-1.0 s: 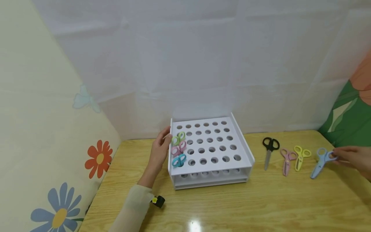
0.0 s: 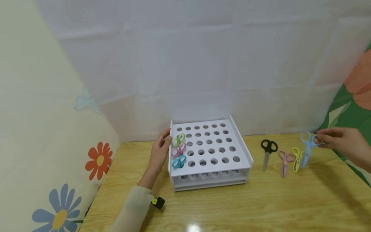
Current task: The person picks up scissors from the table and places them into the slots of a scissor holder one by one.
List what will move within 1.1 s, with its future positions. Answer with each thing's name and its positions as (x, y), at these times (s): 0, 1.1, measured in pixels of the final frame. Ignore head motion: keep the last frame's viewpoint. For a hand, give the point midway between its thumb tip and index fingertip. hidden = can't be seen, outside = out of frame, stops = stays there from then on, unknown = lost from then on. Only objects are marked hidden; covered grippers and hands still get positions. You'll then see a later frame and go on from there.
light blue scissors: (309, 147) (261, 117)
right hand: (310, 134) (267, 105)

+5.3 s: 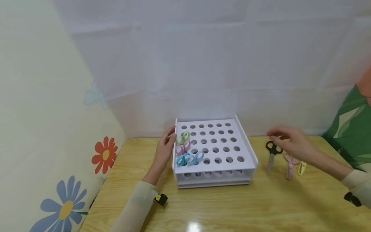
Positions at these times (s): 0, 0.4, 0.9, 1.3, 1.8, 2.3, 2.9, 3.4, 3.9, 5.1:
yellow scissors: (302, 168) (302, 168) (302, 168) (302, 162) (302, 163) (299, 163) (298, 163) (297, 163) (296, 161) (287, 143)
right hand: (262, 138) (279, 143) (300, 151) (299, 154) (300, 157) (295, 158) (292, 157) (291, 155) (290, 150) (279, 132)

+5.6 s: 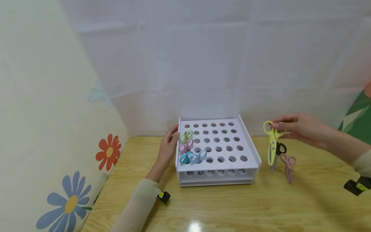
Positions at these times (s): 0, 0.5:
yellow scissors: (273, 139) (255, 139)
right hand: (265, 126) (246, 126)

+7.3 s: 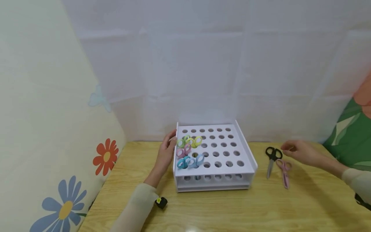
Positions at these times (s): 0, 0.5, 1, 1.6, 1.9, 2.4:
right hand: (275, 151) (279, 159) (281, 161) (279, 166) stops

